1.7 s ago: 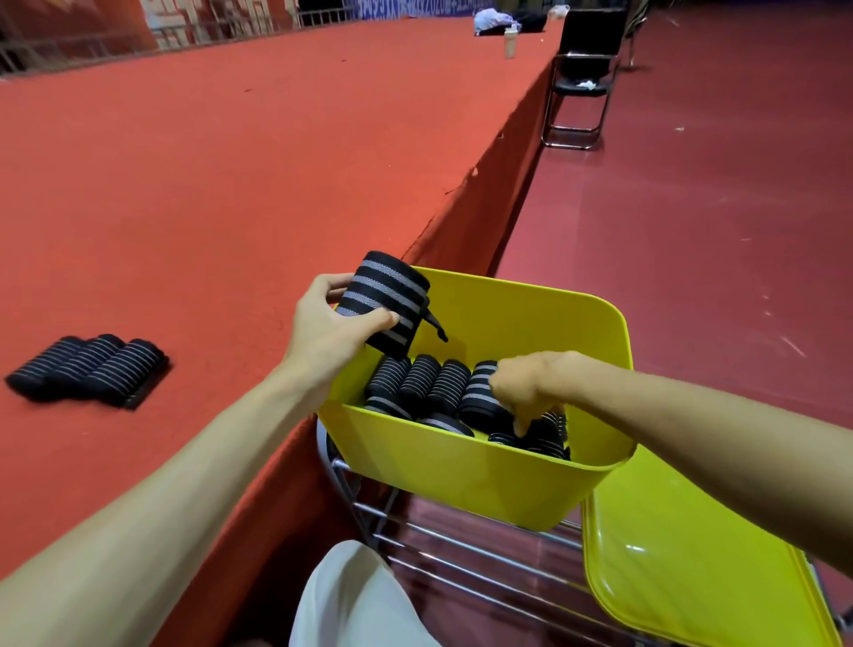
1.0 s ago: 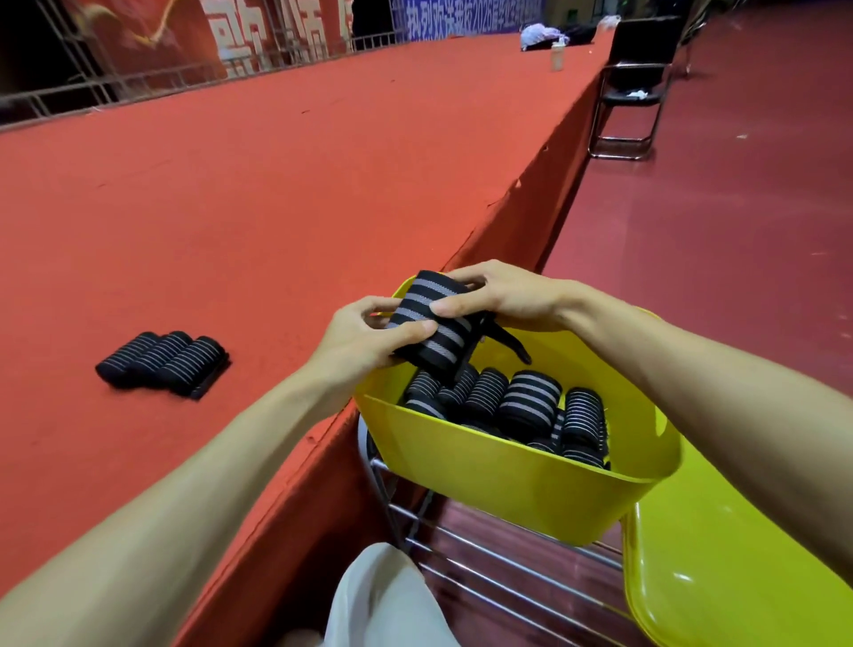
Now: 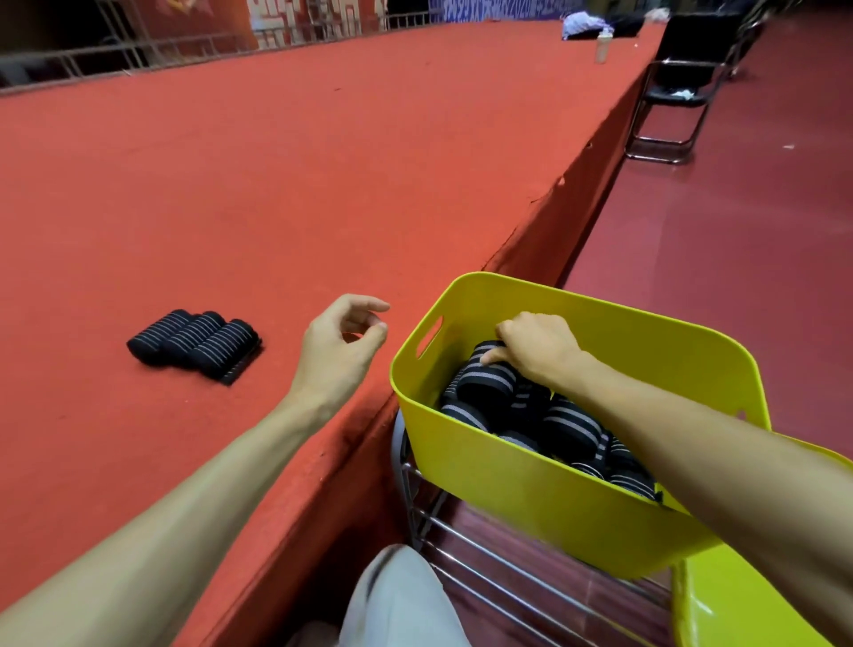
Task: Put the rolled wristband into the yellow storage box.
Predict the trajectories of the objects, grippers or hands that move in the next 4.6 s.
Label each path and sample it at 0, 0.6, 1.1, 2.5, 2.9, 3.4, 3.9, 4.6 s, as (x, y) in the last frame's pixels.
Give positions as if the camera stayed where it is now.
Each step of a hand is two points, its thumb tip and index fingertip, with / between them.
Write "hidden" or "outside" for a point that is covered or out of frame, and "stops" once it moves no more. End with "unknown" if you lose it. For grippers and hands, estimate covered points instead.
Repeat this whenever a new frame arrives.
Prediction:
rolled black wristband with thin stripes: (225, 348) (225, 348) (210, 345) (81, 431) (67, 436) (177, 338) (467, 293) (513, 323)
rolled black wristband with thin stripes: (192, 337) (192, 337) (192, 337) (173, 354) (172, 361) (291, 291) (576, 364) (626, 427)
left hand: (380, 325)/(390, 307) (215, 384)/(230, 378) (199, 362)/(198, 344) (107, 438)/(85, 425) (99, 437)/(70, 429) (207, 353)/(158, 329) (475, 313)/(446, 277) (521, 341)/(495, 312)
right hand: (481, 350)/(514, 342) (309, 335)/(288, 331) (241, 326)/(229, 327) (204, 351)/(183, 332) (196, 382)/(182, 344) (319, 288)/(301, 262) (576, 356)/(557, 333) (629, 397)/(610, 379)

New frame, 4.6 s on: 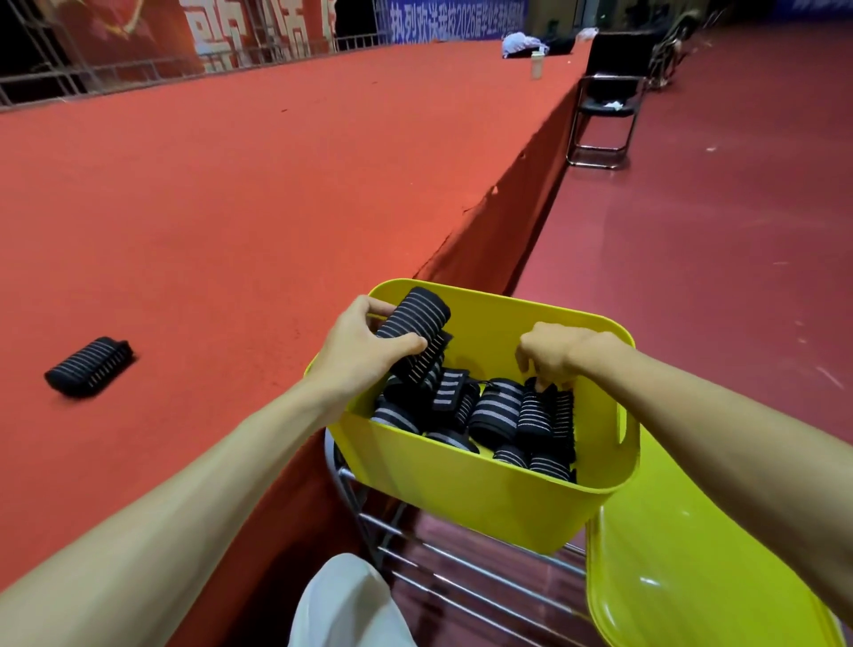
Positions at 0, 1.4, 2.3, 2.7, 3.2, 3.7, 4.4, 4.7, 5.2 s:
rolled black wristband with thin stripes: (414, 323) (488, 433) hidden hidden hidden hidden (490, 447) (490, 447) hidden
rolled black wristband with thin stripes: (88, 367) (88, 367) (88, 367) (94, 363) (80, 335) (338, 317) (466, 398) (463, 401) (476, 400)
left hand: (423, 338)/(399, 314) (397, 359)/(402, 357) (58, 392)/(51, 384) (94, 369)/(79, 376) (90, 357)/(55, 336) (344, 342)/(316, 320) (419, 354)/(422, 355) (416, 355)/(419, 357) (447, 370)/(454, 376)
right hand: (542, 384)/(527, 370) (485, 432)/(483, 412) (128, 345)/(115, 344) (138, 345)/(127, 346) (113, 301)/(113, 281) (372, 313)/(354, 288) (472, 381)/(458, 371) (468, 388)/(463, 368) (499, 334)/(493, 334)

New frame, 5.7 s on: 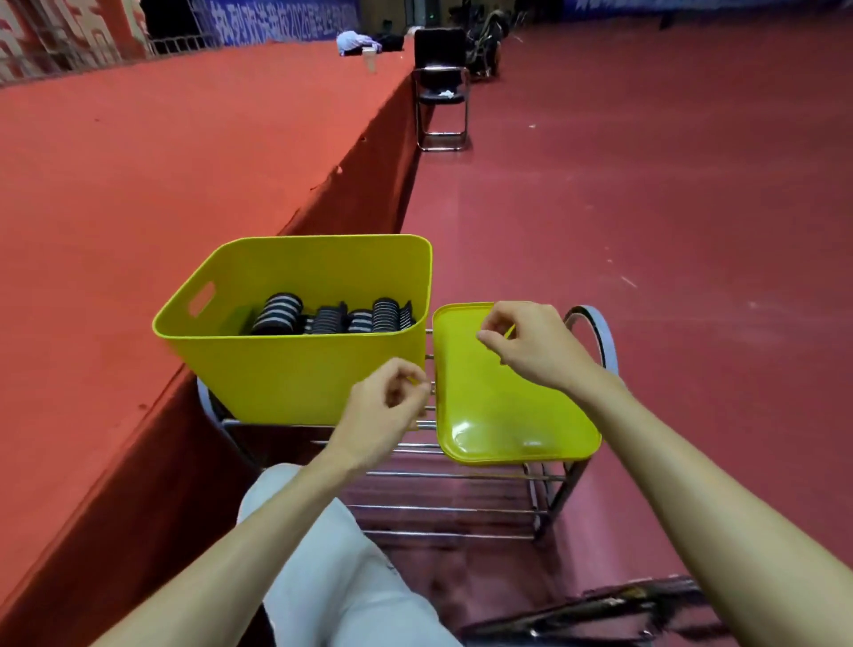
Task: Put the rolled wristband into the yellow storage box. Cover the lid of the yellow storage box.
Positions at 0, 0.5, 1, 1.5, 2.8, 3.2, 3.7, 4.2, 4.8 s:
yellow storage box lid: (509, 387) (512, 371) (520, 240) (388, 168) (314, 278) (311, 279) stops
left hand: (426, 385)/(427, 383) (459, 442)/(455, 443) (514, 288)/(518, 275) (317, 233)/(311, 228) (161, 310)/(165, 303) (154, 305)/(156, 299) (157, 312)/(155, 304) (207, 320)/(209, 299) (196, 309)/(202, 295)
right hand: (478, 333)/(482, 339) (506, 455)/(495, 402) (560, 336)/(543, 293) (441, 210)/(443, 205) (418, 266)/(415, 264) (425, 271)/(411, 272) (421, 269)/(419, 265) (418, 265)/(418, 263) (415, 264)/(417, 263)

